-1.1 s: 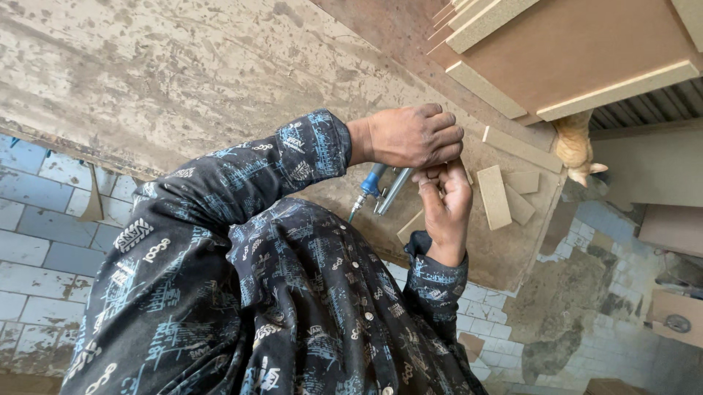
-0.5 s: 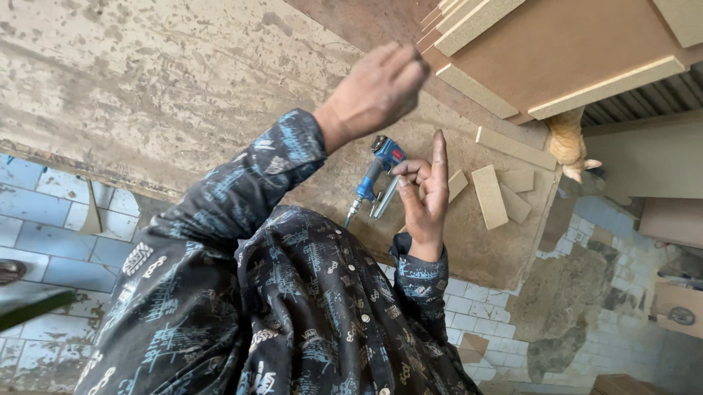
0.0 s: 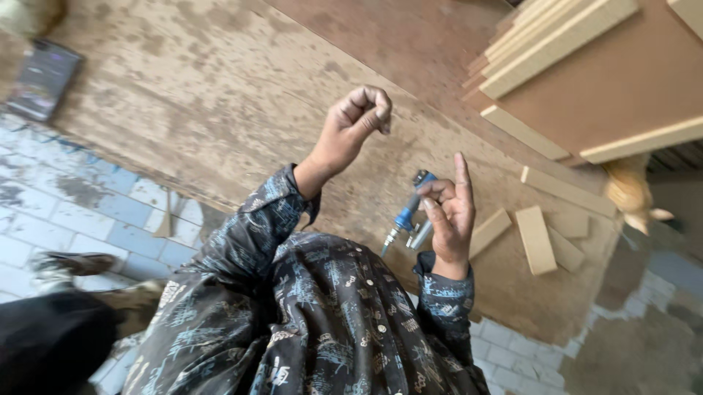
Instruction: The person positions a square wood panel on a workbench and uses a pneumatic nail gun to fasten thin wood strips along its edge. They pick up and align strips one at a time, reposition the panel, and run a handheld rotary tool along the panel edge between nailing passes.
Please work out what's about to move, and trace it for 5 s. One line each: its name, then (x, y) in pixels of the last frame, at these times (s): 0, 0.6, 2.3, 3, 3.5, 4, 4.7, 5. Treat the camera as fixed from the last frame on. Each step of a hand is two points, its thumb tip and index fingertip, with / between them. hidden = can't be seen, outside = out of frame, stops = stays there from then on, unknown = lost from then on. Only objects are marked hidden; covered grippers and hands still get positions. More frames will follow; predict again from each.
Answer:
square brown wood panel: hidden outside outside outside outside outside outside (161, 16)
thin pale wood strip: (485, 234) (485, 234) (493, 241) (454, 262) (448, 267) (426, 201) (322, 176) (289, 170)
left hand: (382, 109)/(384, 109) (303, 43)/(308, 46) unknown
right hand: (428, 201)/(460, 155) (369, 143)/(400, 102) (480, 249)/(481, 251) (432, 270)/(435, 274) (428, 274)/(430, 280) (408, 233)/(415, 230) (350, 204)/(352, 194) (304, 173)/(304, 168)

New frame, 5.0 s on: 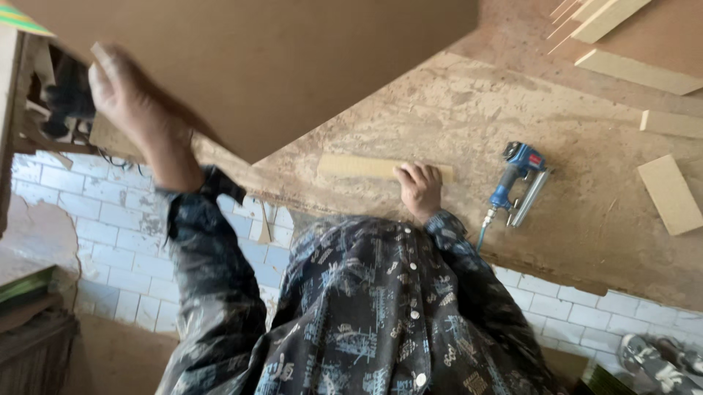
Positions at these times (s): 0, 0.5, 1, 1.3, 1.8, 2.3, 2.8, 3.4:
blue pneumatic nail gun: (518, 181) (518, 181) (518, 181) (518, 181) (518, 181) (523, 171) (388, 184) (410, 193)
square brown wood panel: (264, 60) (397, 108) (393, 111) (391, 114) (390, 115) (393, 109) stops
thin pale wood strip: (381, 169) (369, 183) (363, 179) (365, 184) hidden hidden hidden hidden
left hand: (99, 50)/(123, 59) (319, 44)/(311, 43) (316, 174)/(299, 140) (312, 173)/(295, 153) (315, 168)/(299, 152) (346, 183)/(340, 149) (348, 179)/(347, 153) (350, 179)/(348, 154)
right hand: (397, 170)/(396, 165) (422, 217)/(440, 203) (419, 201)/(447, 178) (419, 203)/(443, 184) (424, 198)/(447, 185) (493, 185)/(537, 166) (385, 203)/(396, 199) (402, 208)/(417, 209)

